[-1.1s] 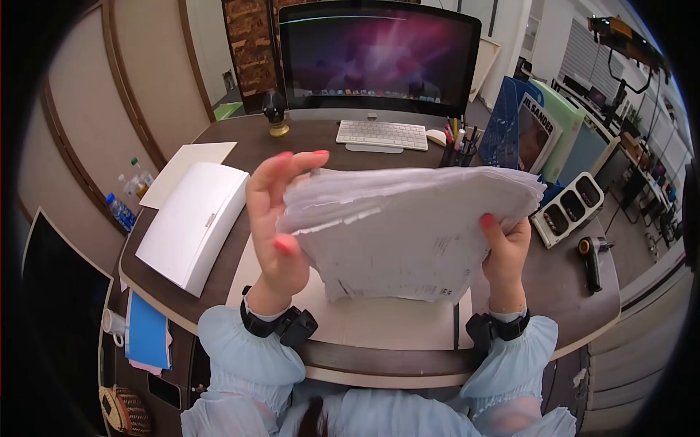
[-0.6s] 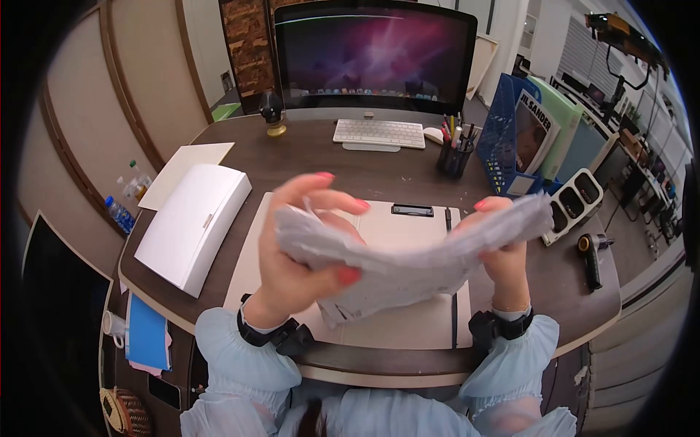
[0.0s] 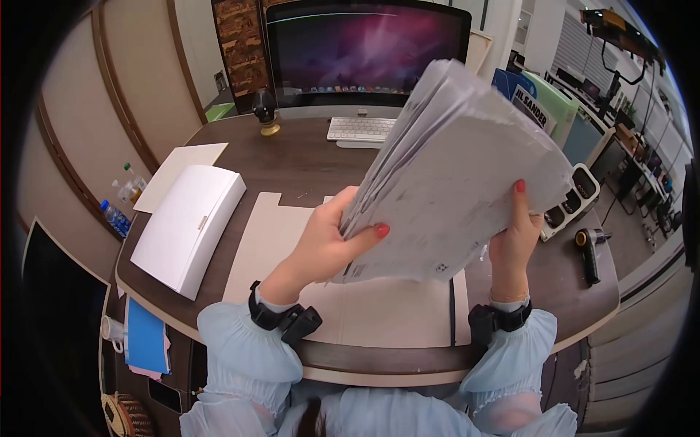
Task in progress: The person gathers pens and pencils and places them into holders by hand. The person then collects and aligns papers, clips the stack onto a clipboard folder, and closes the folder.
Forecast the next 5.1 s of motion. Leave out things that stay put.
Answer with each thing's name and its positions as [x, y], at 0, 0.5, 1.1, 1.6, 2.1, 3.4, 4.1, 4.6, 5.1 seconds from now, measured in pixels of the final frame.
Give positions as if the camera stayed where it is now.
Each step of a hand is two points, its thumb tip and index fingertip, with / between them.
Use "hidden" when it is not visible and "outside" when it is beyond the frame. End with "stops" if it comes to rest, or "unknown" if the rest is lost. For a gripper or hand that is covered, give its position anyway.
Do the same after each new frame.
stack of white printed papers: [451, 180] [404, 237] [406, 182] [398, 196] [398, 188] [391, 211] [392, 206] [382, 262] [389, 289]
left hand: [384, 226]/[384, 198] [330, 224]/[343, 209] [317, 170]/[312, 155] [331, 186]/[325, 177] [326, 184]/[319, 173] [327, 208]/[325, 195] [329, 207]/[329, 201] [290, 206]/[297, 202] [371, 257]/[372, 242]
right hand: [521, 184]/[519, 169] [493, 224]/[490, 197] [483, 186]/[476, 180] [462, 193]/[460, 181] [465, 194]/[468, 178] [448, 223]/[449, 212] [445, 220]/[443, 213] [437, 248]/[431, 244] [439, 243]/[429, 246]

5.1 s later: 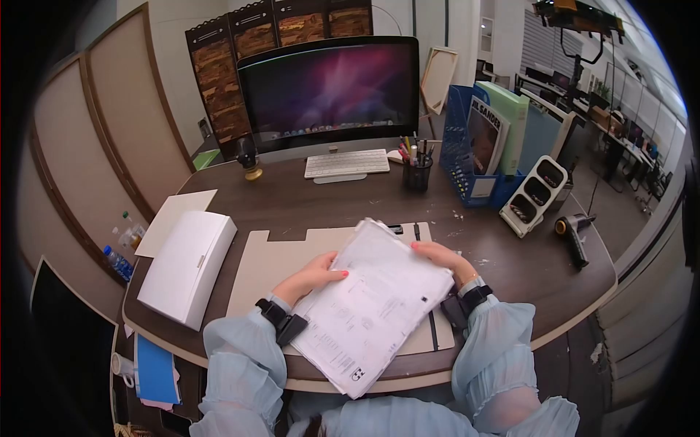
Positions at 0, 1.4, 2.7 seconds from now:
stack of white printed papers: [370, 304] [382, 300] [386, 292]
left hand: [348, 276]/[350, 263] [336, 257]/[331, 238] [375, 227]/[372, 228]
right hand: [408, 256]/[403, 260] [411, 247]/[414, 243] [414, 234]/[416, 230]

